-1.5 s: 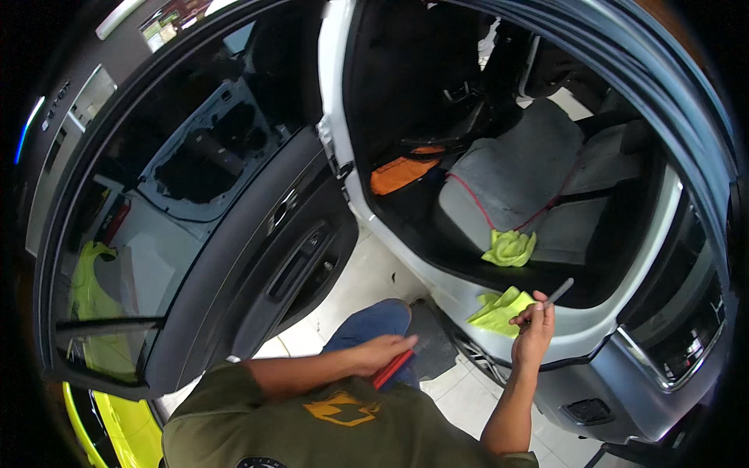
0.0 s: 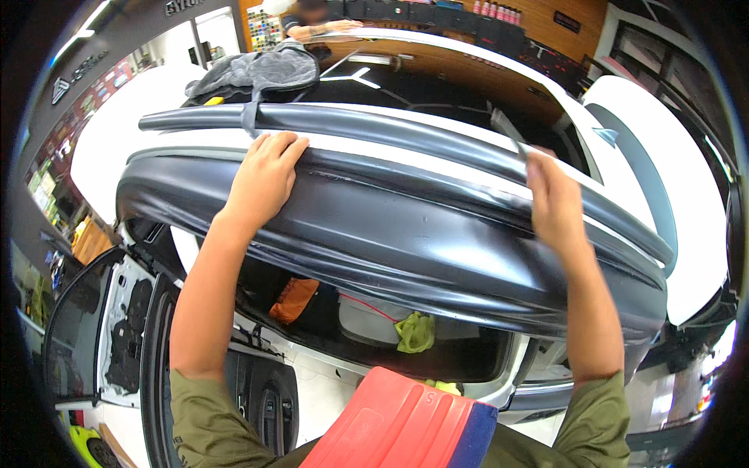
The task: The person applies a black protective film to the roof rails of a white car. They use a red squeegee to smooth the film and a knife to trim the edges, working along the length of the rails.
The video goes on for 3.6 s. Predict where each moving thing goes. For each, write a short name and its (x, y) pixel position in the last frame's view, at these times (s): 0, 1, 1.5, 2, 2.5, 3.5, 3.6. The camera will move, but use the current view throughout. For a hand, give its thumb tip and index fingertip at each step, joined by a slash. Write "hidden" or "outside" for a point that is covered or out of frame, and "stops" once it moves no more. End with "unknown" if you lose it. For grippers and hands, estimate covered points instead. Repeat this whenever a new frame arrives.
red squeegee with blue felt edge: (404, 427) (404, 427) (313, 404) (395, 238) (481, 94) (490, 106) (490, 106)
slim silver utility knife: (513, 136) (498, 126) (486, 124) (486, 124) (486, 124) (314, 104) (296, 122)
narrow strip of black film: (250, 117) (254, 111) (247, 106) (263, 137) (264, 145) (259, 151) (257, 153)
left hand: (287, 166)/(305, 139) (283, 160)/(305, 143) (258, 155)/(268, 150) (249, 136)/(254, 129) (254, 149)/(270, 142) (264, 146)/(263, 144) (262, 147)/(261, 145)
right hand: (529, 168)/(526, 157) (519, 119)/(517, 112) (289, 392)/(261, 377) (394, 233)/(367, 212) (492, 84)/(489, 77) (371, 123)/(368, 128) (343, 144)/(344, 155)

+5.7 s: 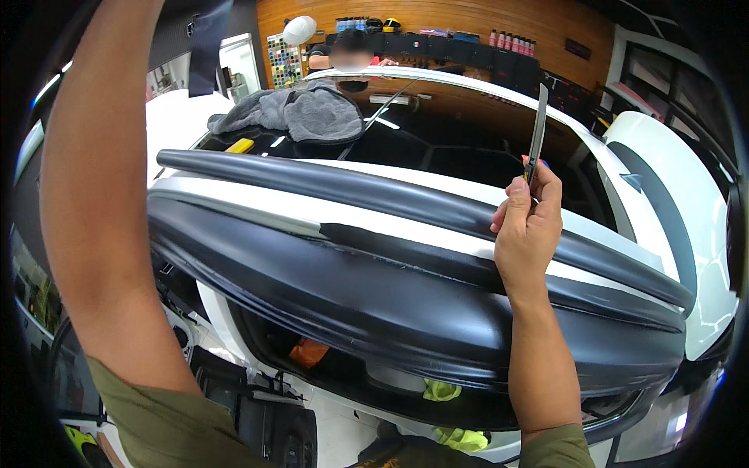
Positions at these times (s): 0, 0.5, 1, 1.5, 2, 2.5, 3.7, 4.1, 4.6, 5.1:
red squeegee with blue felt edge: (527, 163) (527, 163) (527, 163) (527, 163) (527, 163) (531, 168) (537, 153) (600, 179) (520, 327) (527, 323)
slim silver utility knife: (536, 135) (561, 170) (635, 319) (643, 452) outside stops
right hand: (519, 178)/(523, 167) (563, 173)/(548, 149) (538, 167)/(529, 143) unknown

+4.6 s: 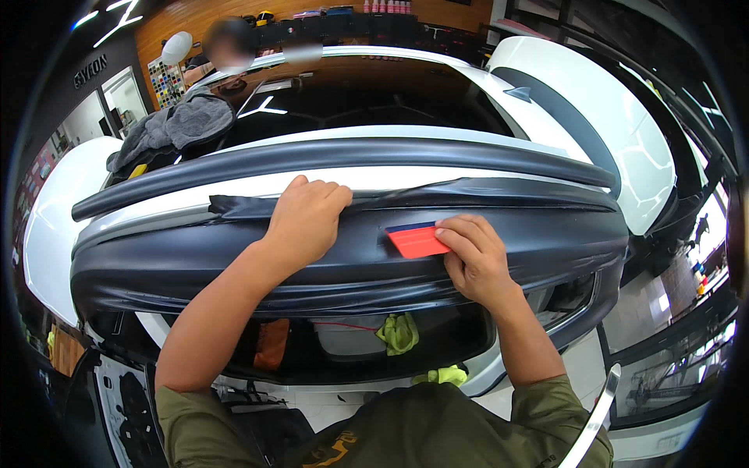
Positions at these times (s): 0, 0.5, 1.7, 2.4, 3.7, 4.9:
red squeegee with blue felt edge: (419, 240) (425, 236) (502, 227) (552, 213) (601, 220) (591, 226)
left hand: (333, 210)/(342, 208) (390, 209)/(392, 202) (476, 186)/(481, 184) (530, 189)/(530, 176) (592, 199)/(585, 189) (594, 215)/(597, 207)
right hand: (450, 250)/(441, 232) (451, 246)/(434, 228) (523, 238)/(520, 224) (568, 223)/(562, 212) (608, 227)/(608, 217) (595, 232)/(597, 222)

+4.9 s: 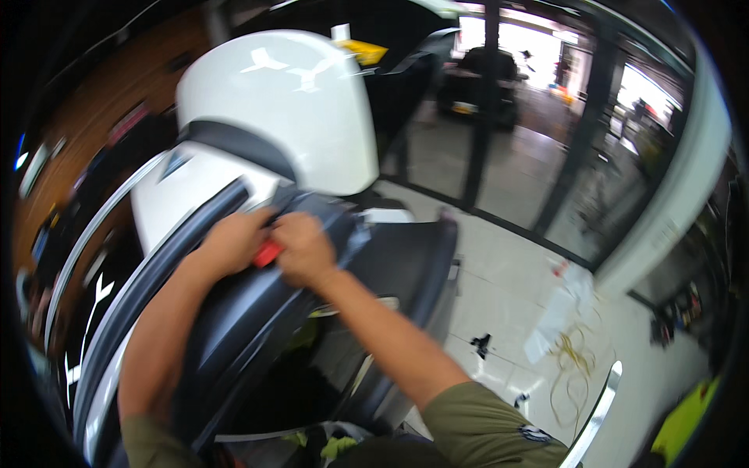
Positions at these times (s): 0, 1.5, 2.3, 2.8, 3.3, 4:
red squeegee with blue felt edge: (268, 252) (181, 304) (202, 279) (185, 289) (129, 366) (92, 441)
left hand: (263, 233)/(268, 214) (120, 360)/(120, 354) (165, 288)/(177, 277) (150, 302)/(152, 286) (101, 426)/(92, 408) unknown
right hand: (284, 249)/(275, 236) (192, 296)/(187, 289) (217, 272)/(210, 265) (196, 282)/(192, 278) (134, 358)/(130, 350) (94, 437)/(92, 434)

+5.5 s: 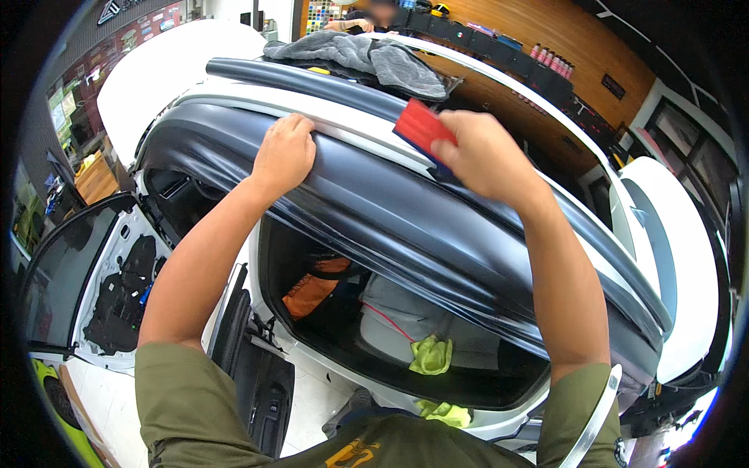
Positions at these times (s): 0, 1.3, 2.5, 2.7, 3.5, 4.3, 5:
red squeegee with blue felt edge: (424, 131) (522, 155) (514, 151) (514, 151) (514, 151) (514, 151) (553, 111)
slim silver utility knife: (596, 419) (596, 419) (551, 267) (522, 233) (573, 137) (553, 170) (561, 180)
left hand: (305, 138)/(309, 130) (431, 190)/(445, 156) (443, 175)/(443, 170) (435, 163)/(433, 160) (448, 181)/(462, 157) (472, 198)/(471, 190) (444, 178)/(444, 174)
right hand: (436, 145)/(445, 139) (529, 141)/(537, 135) (570, 289)/(568, 267) (551, 266)/(542, 240) (580, 157)/(572, 140) (561, 167)/(561, 161) (561, 121)/(557, 112)

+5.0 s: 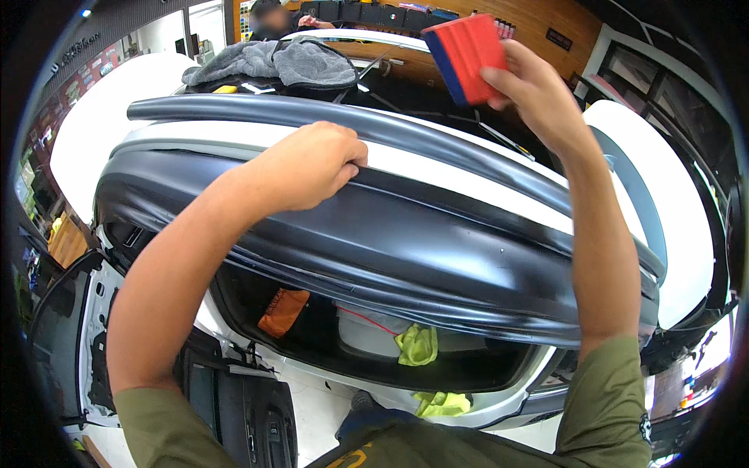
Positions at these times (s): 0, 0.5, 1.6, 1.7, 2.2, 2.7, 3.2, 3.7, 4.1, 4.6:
red squeegee with blue felt edge: (466, 60) (388, 183) (576, 254) (604, 268) (613, 276) (609, 273) (601, 273) (566, 252) (534, 240) (430, 197)
left hand: (353, 172)/(353, 166) (344, 162)/(347, 156) (342, 188)/(363, 163) (383, 183)/(406, 161) (535, 245)/(551, 234) (553, 246)/(559, 234) (565, 226)/(560, 221) (512, 214)/(507, 209) (493, 208)/(493, 203) (404, 166)/(411, 156)
right hand: (485, 72)/(481, 63) (432, 197)/(429, 192) (596, 265)/(594, 260) (610, 273)/(608, 269) (615, 278)/(610, 274) (607, 275)/(602, 268) (602, 276)/(598, 271) (571, 252)/(568, 247) (550, 243)/(545, 236) (453, 206)/(452, 203)

